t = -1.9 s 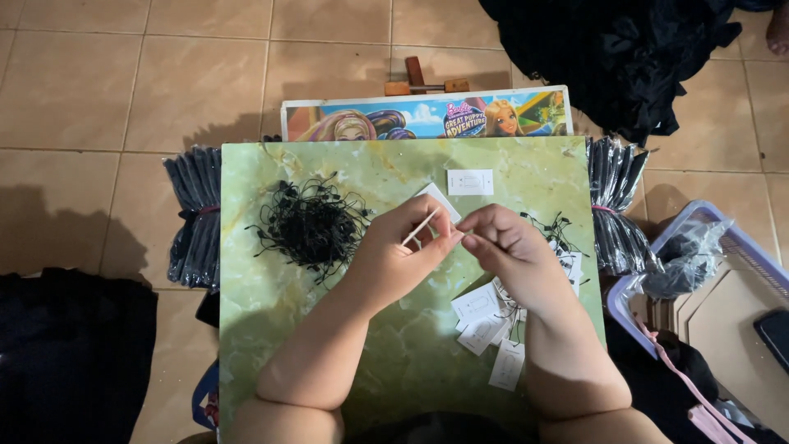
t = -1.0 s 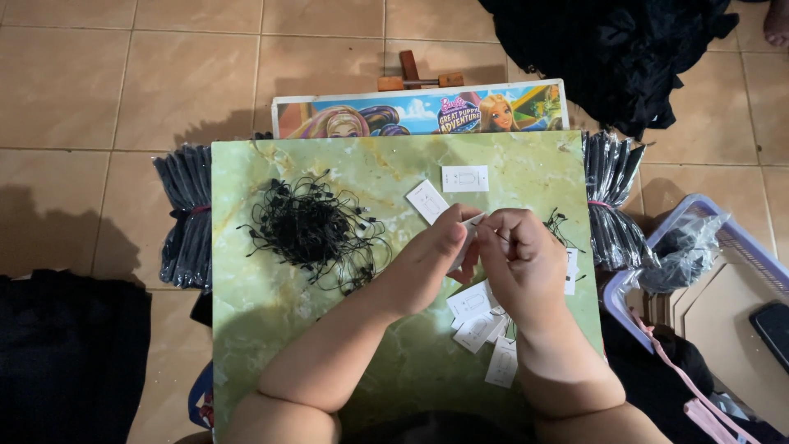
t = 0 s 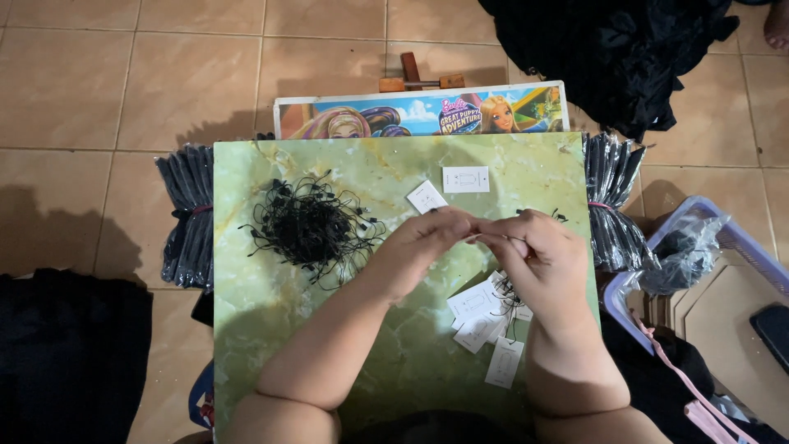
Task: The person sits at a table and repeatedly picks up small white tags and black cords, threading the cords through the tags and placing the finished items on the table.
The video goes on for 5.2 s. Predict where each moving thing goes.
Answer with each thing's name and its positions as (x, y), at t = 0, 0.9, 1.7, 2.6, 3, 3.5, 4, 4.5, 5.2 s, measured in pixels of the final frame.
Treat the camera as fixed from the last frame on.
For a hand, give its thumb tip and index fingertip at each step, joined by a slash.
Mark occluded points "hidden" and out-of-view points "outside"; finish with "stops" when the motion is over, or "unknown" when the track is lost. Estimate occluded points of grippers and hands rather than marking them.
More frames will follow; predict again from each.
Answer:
white paper tag: (483, 236) hidden (500, 292) (476, 299) stops
white paper tag: (466, 180) (466, 180) (466, 180) (461, 187) (390, 247) (302, 251) (249, 231) (407, 253) (435, 233)
black cord: (507, 238) hidden (525, 277) hidden hidden hidden hidden hidden hidden
black cord: hidden hidden hidden hidden hidden hidden (405, 231) (461, 248) (474, 252)
left hand: (460, 219)/(487, 230) (477, 253)/(475, 242) (489, 309)/(502, 278) (379, 216)/(357, 202) (422, 242)/(413, 193) (368, 225)/(391, 207) (327, 195)/(358, 178) (467, 263)/(445, 248) (478, 253)/(461, 246)
right hand: (482, 230)/(482, 230) (454, 247)/(439, 241) (544, 272)/(537, 270) (482, 200)/(493, 176) (438, 235)/(437, 215) (392, 266)/(399, 255) (414, 231)/(407, 232) (473, 252)/(473, 244) (489, 250)/(482, 241)

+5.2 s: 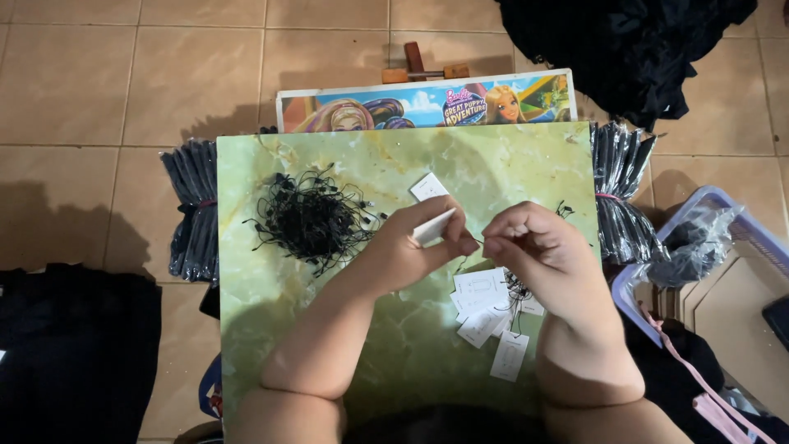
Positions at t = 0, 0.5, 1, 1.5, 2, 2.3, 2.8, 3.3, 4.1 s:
white paper tag: (433, 227) (438, 221) (445, 231) (480, 214) (488, 223) (487, 232) (484, 248) (466, 246) (489, 237)
black cord: (475, 245) (487, 256) (500, 244) (486, 220) (500, 218) (496, 226) (489, 241) (478, 240) hidden
left hand: (479, 247)/(461, 239) (476, 243)/(461, 236) (420, 196)/(473, 203) (467, 219)/(490, 201) (472, 236)/(499, 198) (467, 238)/(492, 226) (480, 240)/(484, 241) (463, 230)/(463, 232) (489, 260)/(497, 215)
right hand: (490, 243)/(482, 234) (524, 284)/(503, 292) (517, 246)/(512, 245) (487, 225)/(499, 202) (493, 227)/(510, 209) (488, 236)/(504, 215) (486, 247)/(510, 230) (454, 255)/(454, 237) (499, 218)/(496, 218)

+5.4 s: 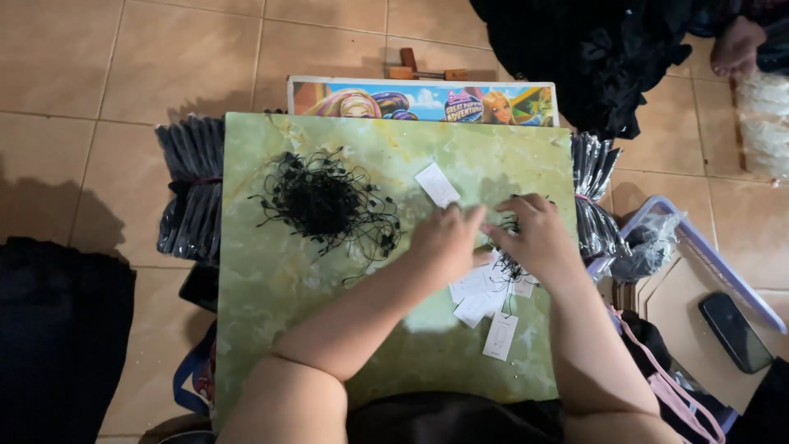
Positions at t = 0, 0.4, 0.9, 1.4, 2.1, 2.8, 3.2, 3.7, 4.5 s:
white paper tag: (436, 185) (433, 187) (420, 205) (352, 151) (325, 147) (384, 167) (533, 192) (530, 184) (528, 199)
black cord: hidden hidden hidden hidden (411, 237) (481, 229) (521, 233) (503, 222) hidden
left hand: (487, 258)/(477, 216) (438, 191)/(433, 145) (429, 199)/(434, 194) (383, 140)/(390, 139) (358, 157)/(381, 105) (389, 166)/(426, 126) (501, 229)/(515, 190) (494, 231)/(506, 186) (496, 219)/(525, 197)
right hand: (487, 228)/(497, 207) (447, 208)/(462, 190) (446, 193)/(451, 175) (410, 236)/(408, 230) (411, 227)/(396, 230) (481, 221)/(468, 213) (544, 228)/(528, 228) (530, 221)/(507, 224) (513, 229)/(507, 233)

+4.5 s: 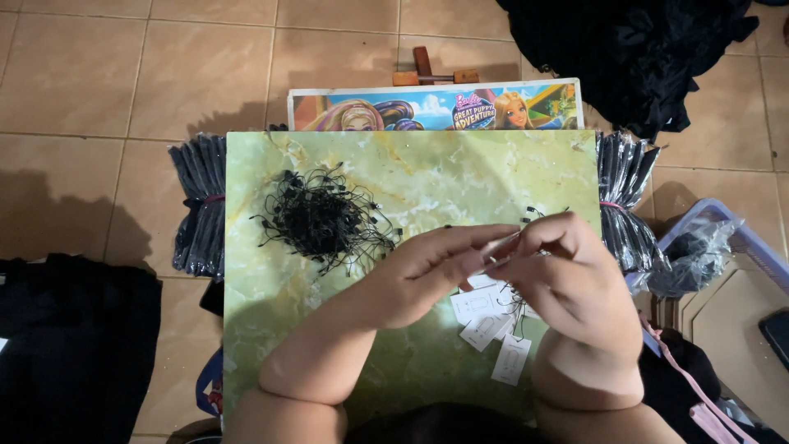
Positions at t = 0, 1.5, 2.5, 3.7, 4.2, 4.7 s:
white paper tag: (496, 255) (487, 237) (488, 233) (485, 273) (465, 251) (489, 249)
white paper tag: hidden hidden hidden (454, 248) (405, 277) (451, 286)
black cord: hidden (514, 235) (513, 230) (495, 263) (480, 276) (525, 259)
left hand: (478, 259)/(518, 229) (484, 234)/(500, 220) (488, 247)/(497, 224) (487, 270)/(488, 255) (450, 278)/(461, 268) (486, 270)/(479, 236)
right hand: (505, 263)/(498, 269) (519, 231)/(521, 237) (522, 225)/(523, 225) (491, 270)/(502, 265) (474, 253)/(480, 254) (507, 251)/(506, 245)

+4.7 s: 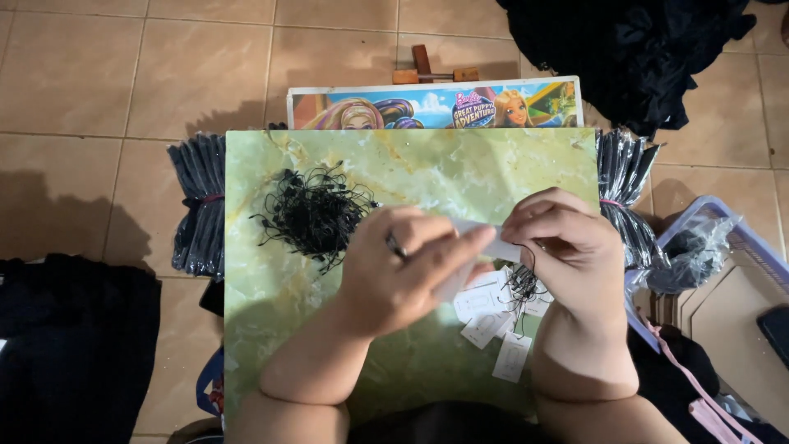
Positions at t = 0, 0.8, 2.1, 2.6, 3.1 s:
white paper tag: (491, 242) (466, 218) (502, 275) hidden hidden
white paper tag: (454, 279) (439, 249) (485, 252) (318, 232) (353, 216)
black cord: (526, 253) (514, 219) (528, 258) hidden hidden
left hand: (489, 263)/(481, 228) (450, 219)/(454, 225) (495, 277)/(491, 244) (286, 216)/(372, 188) (382, 226)/(388, 222)
right hand: (509, 245)/(507, 238) (558, 215)/(538, 196) (532, 266)/(541, 256) (413, 244)/(415, 236) (429, 231)/(427, 227)

